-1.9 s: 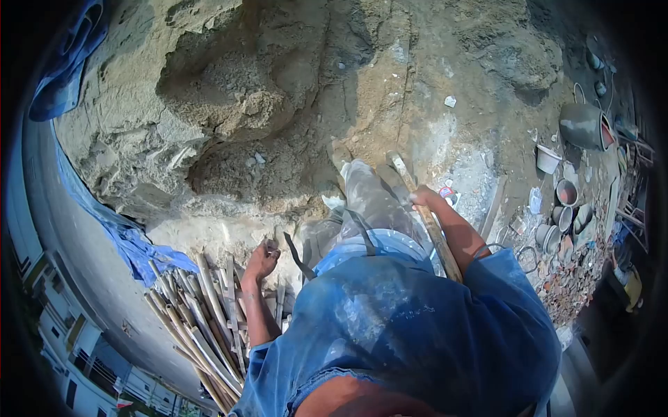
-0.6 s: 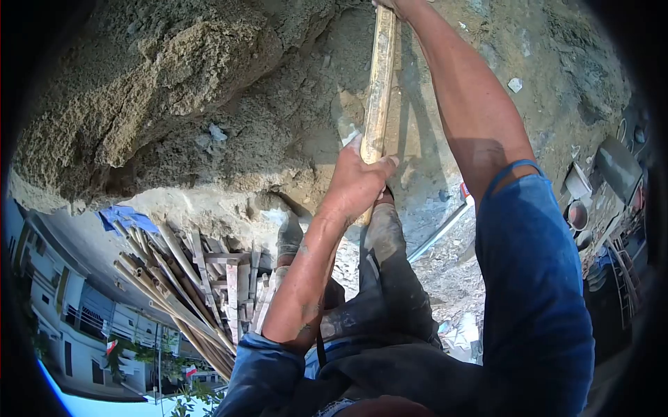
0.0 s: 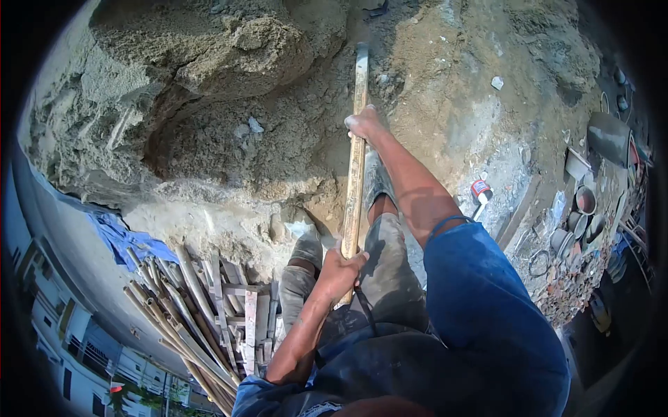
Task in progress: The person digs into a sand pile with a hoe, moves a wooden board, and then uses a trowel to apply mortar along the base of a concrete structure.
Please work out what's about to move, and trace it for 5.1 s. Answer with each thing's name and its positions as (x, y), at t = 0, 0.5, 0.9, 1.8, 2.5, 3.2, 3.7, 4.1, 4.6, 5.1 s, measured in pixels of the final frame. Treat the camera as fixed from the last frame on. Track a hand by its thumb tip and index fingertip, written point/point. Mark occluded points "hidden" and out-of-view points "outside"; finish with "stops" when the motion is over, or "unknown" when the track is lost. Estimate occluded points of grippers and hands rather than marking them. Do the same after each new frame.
wooden-handled hoe: (357, 156) (366, 144) (361, 160) (247, 255) (444, 85) (293, 219) (316, 230) (371, 122) (330, 203) (276, 243)
left hand: (367, 251)/(361, 251) (389, 242)/(376, 242) (376, 256)/(369, 251) (213, 373)/(212, 367) (432, 163)/(428, 152) (258, 318)/(260, 308) (243, 354)/(239, 347) (362, 203)/(357, 190) (315, 308)/(312, 296) (240, 340)/(241, 328)
right hand: (349, 119)/(358, 118) (353, 118)/(361, 116) (351, 121)/(354, 122) (209, 290)/(214, 280) (433, 48)/(432, 49) (306, 179)/(322, 177) (280, 260)/(284, 264) (369, 67)/(374, 70) (331, 172)/(337, 171) (280, 214)/(283, 216)

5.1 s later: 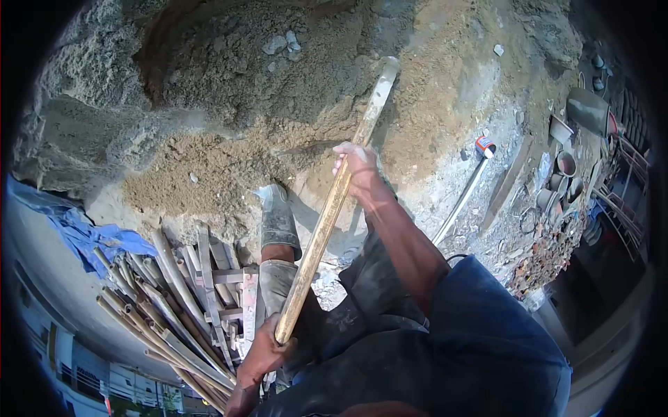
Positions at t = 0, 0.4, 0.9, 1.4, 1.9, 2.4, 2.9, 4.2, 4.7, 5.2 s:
wooden-handled hoe: (342, 179) (342, 215) (397, 94) (326, 192) (420, 118) (403, 158) (280, 251) (411, 183) (312, 253) (378, 187)
left hand: (293, 338)/(290, 319) (261, 379)/(255, 370) (395, 214)/(385, 201) (290, 377)/(284, 365) (361, 247)/(355, 234) (384, 271)/(370, 257) (240, 416)/(231, 411) (373, 266)/(368, 252) (238, 360)/(234, 345) (305, 303)/(304, 287)
right hand: (340, 143)/(343, 145) (316, 254)/(320, 240) (384, 52)/(384, 54) (308, 199)/(314, 197) (417, 88)/(418, 94) (394, 120)/(395, 125) (260, 295)/(265, 287) (403, 160)/(404, 162) (300, 227)/(301, 235) (372, 174)/(381, 169)

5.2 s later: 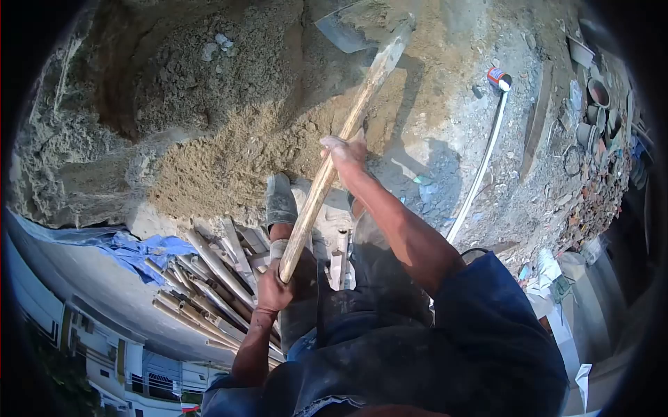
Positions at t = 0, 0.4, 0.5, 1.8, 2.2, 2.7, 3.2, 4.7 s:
wooden-handled hoe: (339, 146) (335, 98) (332, 109) (302, 198) (298, 191) (203, 213) (243, 223) (196, 264)
left hand: (290, 275)/(286, 260) (358, 215)/(350, 199) (353, 231)/(345, 215) (315, 298)/(306, 291) (303, 302)/(296, 294) (167, 314)/(165, 306) (159, 340)/(153, 334) (150, 371)/(144, 364)
right hand: (323, 134)/(340, 126) (328, 66)/(342, 56) (321, 82)/(336, 74) (295, 140)/(298, 140) (295, 136)/(297, 134) (217, 173)/(220, 174) (199, 246)/(205, 248) (171, 304)/(176, 300)

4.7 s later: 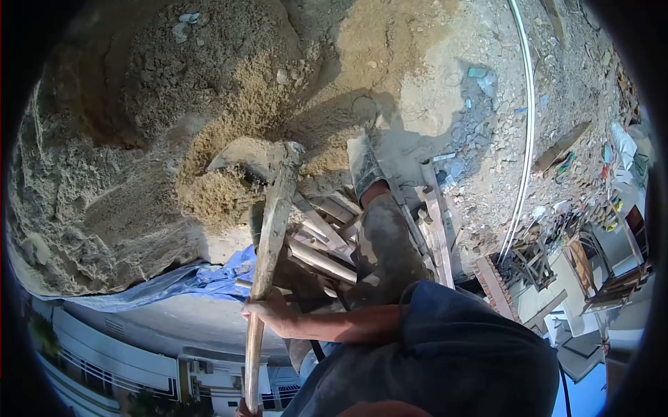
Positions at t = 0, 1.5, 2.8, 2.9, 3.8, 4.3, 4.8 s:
wooden-handled hoe: (268, 250) (358, 133) (363, 78) (353, 89) (386, 128) (343, 161) (360, 165)
left hand: (252, 394)/(243, 388) (297, 273)/(286, 265) (312, 176)/(306, 157) (304, 200)/(295, 181) (300, 239)/(294, 231) (285, 263)/(282, 250) (298, 347)/(292, 335)
right hand: (244, 306)/(248, 298) (368, 123)/(372, 127) (370, 43)/(373, 46) (358, 58)/(359, 62) (387, 109)/(389, 111) (346, 137)/(346, 139) (348, 172)/(355, 175)

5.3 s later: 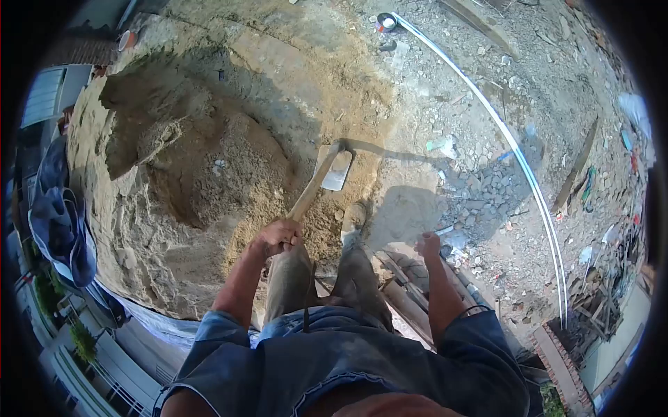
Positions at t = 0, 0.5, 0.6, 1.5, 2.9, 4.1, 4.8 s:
wooden-handled hoe: (313, 186) (318, 168) (321, 164) (303, 121) (344, 178) (335, 176) (326, 170)
long flat wooden board: (277, 60) (277, 60) (277, 60) (277, 60) (277, 60) (281, 69) (240, 104)
left hand: (298, 227)/(300, 229) (310, 202)/(312, 206) (311, 200)/(311, 204) (354, 118)/(357, 121) (349, 220)/(348, 241) (343, 223)/(337, 236) (334, 205)/(332, 226)
right hand: (415, 236)/(420, 231) (451, 204)/(451, 201) (454, 175)/(454, 172) (394, 7)/(393, 9) (306, 62)/(309, 57) (279, 58)/(288, 51) (230, 107)/(233, 94)

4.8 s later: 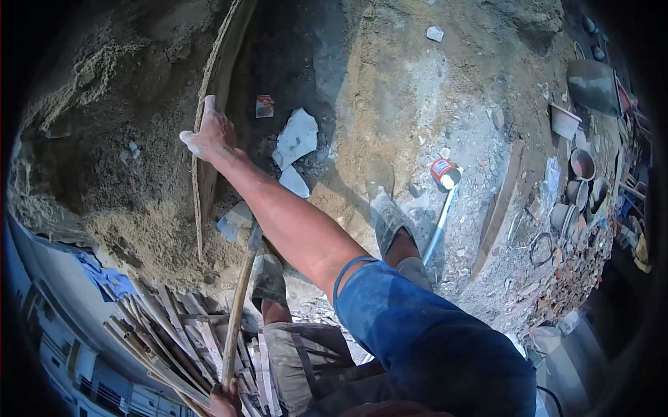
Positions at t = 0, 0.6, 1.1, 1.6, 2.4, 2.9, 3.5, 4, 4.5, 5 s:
wooden-handled hoe: (239, 297) (229, 321) (226, 328) (239, 322) (236, 351) (255, 352) (231, 327) stops
long flat wooden board: (212, 115) (198, 157) (530, 117) (576, 157) outside outside outside outside (186, 272) (208, 230)
left hand: (235, 380)/(224, 387) (232, 382)/(219, 389) (223, 382)/(208, 386) (229, 375)/(212, 380) (222, 381)/(216, 374) (220, 377)/(217, 369) (398, 407)/(393, 395) outside/(466, 416) (269, 380)/(267, 375) (216, 383)/(218, 368)
right hand: (188, 132)/(212, 101) (260, 95)/(268, 93) (532, 28)/(528, 20) (569, 181)/(571, 174) (517, 412)/(522, 407) outside outside (560, 359)/(575, 332) (222, 153)/(228, 139) (229, 148)/(242, 136)

